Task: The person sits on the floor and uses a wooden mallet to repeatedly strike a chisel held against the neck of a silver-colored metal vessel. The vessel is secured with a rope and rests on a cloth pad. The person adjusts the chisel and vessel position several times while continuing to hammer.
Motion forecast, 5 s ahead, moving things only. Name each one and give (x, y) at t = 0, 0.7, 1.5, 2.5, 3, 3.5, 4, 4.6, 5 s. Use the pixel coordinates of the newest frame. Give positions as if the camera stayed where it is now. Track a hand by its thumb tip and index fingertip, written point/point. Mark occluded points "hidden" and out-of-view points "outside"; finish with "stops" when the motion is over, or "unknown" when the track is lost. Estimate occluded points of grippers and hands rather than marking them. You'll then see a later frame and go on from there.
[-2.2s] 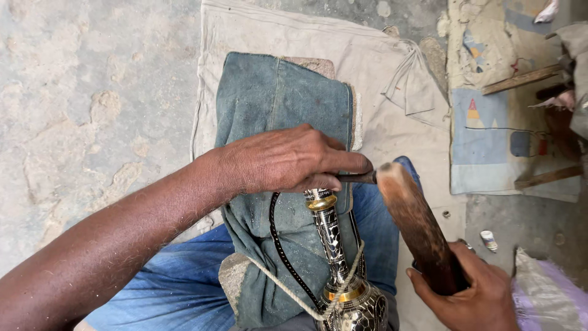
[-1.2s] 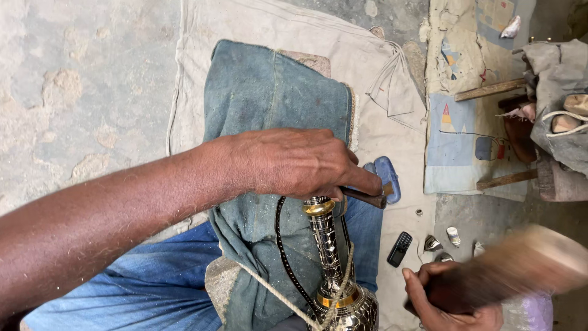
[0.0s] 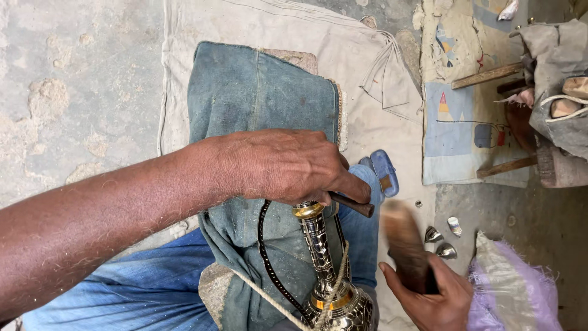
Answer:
wooden mallet stick: (407, 250) (403, 247) (492, 196) (406, 206) (443, 180) (441, 163) (458, 142) (441, 149) (433, 156)
small steel chisel: (351, 203) (359, 203) (392, 170) (385, 194) (386, 171) (391, 171) (390, 167) (390, 171) (388, 172)
left hand: (329, 212)/(370, 201) (345, 210)/(372, 200) (388, 185)/(400, 162) (385, 197)/(401, 188) (388, 195)/(379, 178) (392, 191)/(384, 181) (391, 190)/(381, 182) stops
right hand: (395, 269)/(411, 266) (383, 267)/(402, 259) (449, 207)/(462, 195) (419, 227)/(427, 211) (447, 220)/(451, 197) (472, 193)/(470, 165) (470, 178)/(475, 157) (463, 187)/(462, 170) (459, 192)/(459, 173)

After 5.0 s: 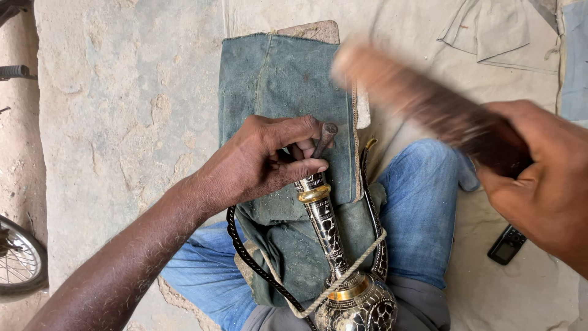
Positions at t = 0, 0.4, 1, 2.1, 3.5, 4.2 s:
wooden mallet stick: (436, 112) (436, 115) (436, 130) (533, 75) hidden hidden
small steel chisel: (323, 142) (324, 142) (325, 145) (313, 126) hidden hidden
engraved silver ewer: (339, 265) (339, 265) (339, 265) (339, 265) (351, 273) (335, 282)
left hand: (323, 170)/(320, 153) (323, 171)/(324, 150) (323, 171)/(324, 150) (314, 154)/(300, 140) outside outside/(249, 325)
right hand: (486, 164)/(480, 134) (469, 157)/(468, 122) (487, 168)/(478, 127) (488, 144)/(493, 108) (405, 287)/(402, 263) (396, 315)/(393, 299)

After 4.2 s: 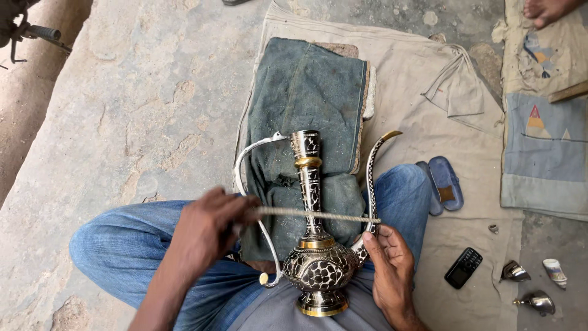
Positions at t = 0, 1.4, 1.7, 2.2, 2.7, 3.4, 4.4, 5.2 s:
small steel chisel: hidden hidden hidden (214, 211) (205, 194) (249, 147) (242, 182) (252, 118)
engraved silver ewer: (315, 230) (348, 227) (382, 223) (324, 250) (309, 231) (316, 223) (296, 225) (294, 206)
thin beige rope: (312, 214) (328, 125) (302, 117) (291, 196) (288, 184) (313, 178) (297, 208) (298, 198)
left hand: (250, 219)/(256, 195) (304, 124)/(303, 119) (301, 128)/(311, 111) (230, 228)/(245, 210) (229, 180)/(220, 179) (267, 128)/(249, 137) (266, 171)/(258, 163) (261, 127)/(262, 131)
right hand: (369, 237)/(367, 228) (367, 211)/(368, 196) (345, 231)/(347, 210) (294, 317)/(295, 287) (257, 275)/(261, 247) (361, 262)/(361, 279) (330, 280)/(339, 294) (342, 155)/(338, 153)

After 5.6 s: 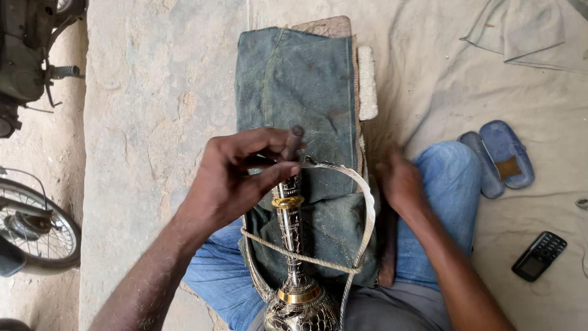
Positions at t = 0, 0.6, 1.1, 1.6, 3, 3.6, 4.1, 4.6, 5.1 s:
wooden mallet stick: hidden (457, 177) (427, 146) (407, 150) (456, 189) (374, 128) (393, 93) (427, 104) (336, 193)
small steel chisel: (294, 144) (325, 145) (324, 144) (321, 142) (267, 143) (280, 145) (247, 150) (254, 180) hidden
left hand: (293, 169)/(297, 151) (320, 163)/(330, 134) (316, 165)/(324, 136) (316, 164)/(323, 126) (279, 168)/(264, 161) (284, 167)/(278, 136) (264, 162)/(251, 148) (274, 195)/(260, 179) (282, 212)/(267, 198)
right hand: (377, 157)/(389, 136) (421, 226)/(434, 213) (446, 181)/(440, 151) (457, 183)/(451, 159) (441, 226)/(447, 195) (436, 158)/(432, 130) (467, 147)/(454, 110) (440, 179)/(445, 153) (461, 192)/(433, 152)

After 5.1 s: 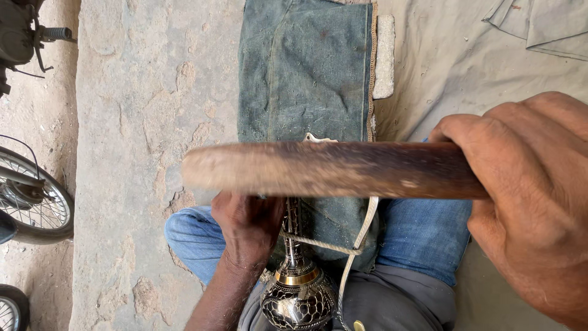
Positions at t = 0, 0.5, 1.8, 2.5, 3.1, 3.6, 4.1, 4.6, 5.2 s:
wooden mallet stick: (340, 170) (340, 170) (276, 163) (307, 149) (321, 127) (336, 74) (302, 135) (350, 106) (506, 136)
small steel chisel: hidden hidden hidden (256, 184) (259, 159) (259, 158) (266, 155) (273, 152) (306, 145)
left hand: (279, 189)/(265, 173) (279, 175)/(259, 167) (282, 170)/(261, 166) (281, 165)/(262, 153) (281, 160)/(260, 145) (289, 162)/(270, 156) (289, 171)/(274, 155) (295, 161)/(281, 145) (298, 162)/(313, 137)
right hand: (478, 175)/(454, 127) (469, 172)/(442, 119) (452, 183)/(433, 123) (461, 162)/(444, 123) (486, 167)/(465, 105) (490, 160)/(500, 100) (479, 162)/(469, 123) (474, 173)/(491, 132) (417, 224)/(432, 194)

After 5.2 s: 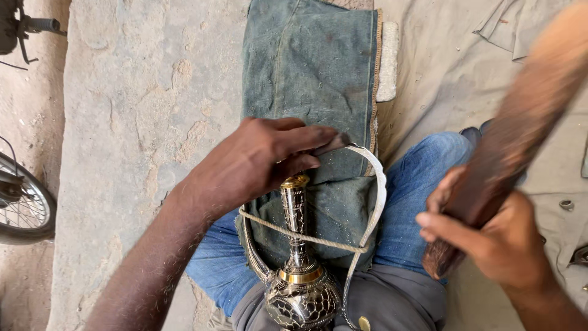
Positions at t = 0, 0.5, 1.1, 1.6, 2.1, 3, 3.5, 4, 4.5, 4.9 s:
wooden mallet stick: (510, 143) (485, 190) (487, 164) (421, 188) (410, 192) (478, 210) (394, 206) (407, 206) (489, 239) (443, 216)
small steel chisel: (329, 146) (325, 142) (293, 117) (290, 139) (286, 136) (286, 143) (284, 145) (292, 148) (299, 146) (314, 142)
left hand: (321, 161)/(336, 139) (304, 148)/(336, 133) (284, 143)/(296, 104) (275, 152)/(301, 125) (272, 150)/(300, 122) (268, 152)/(305, 132) (269, 152)/(306, 134) (275, 154)/(316, 135) (283, 158)/(322, 138) (296, 153)/(343, 133)
right hand: (427, 221)/(441, 194) (422, 214)/(440, 209) (435, 230)/(458, 192) (398, 253)/(424, 220) (394, 244)/(419, 215) (395, 250)/(415, 235) (377, 253)/(399, 234) (382, 248)/(411, 225) (389, 260)/(417, 237) (394, 266)/(416, 238)

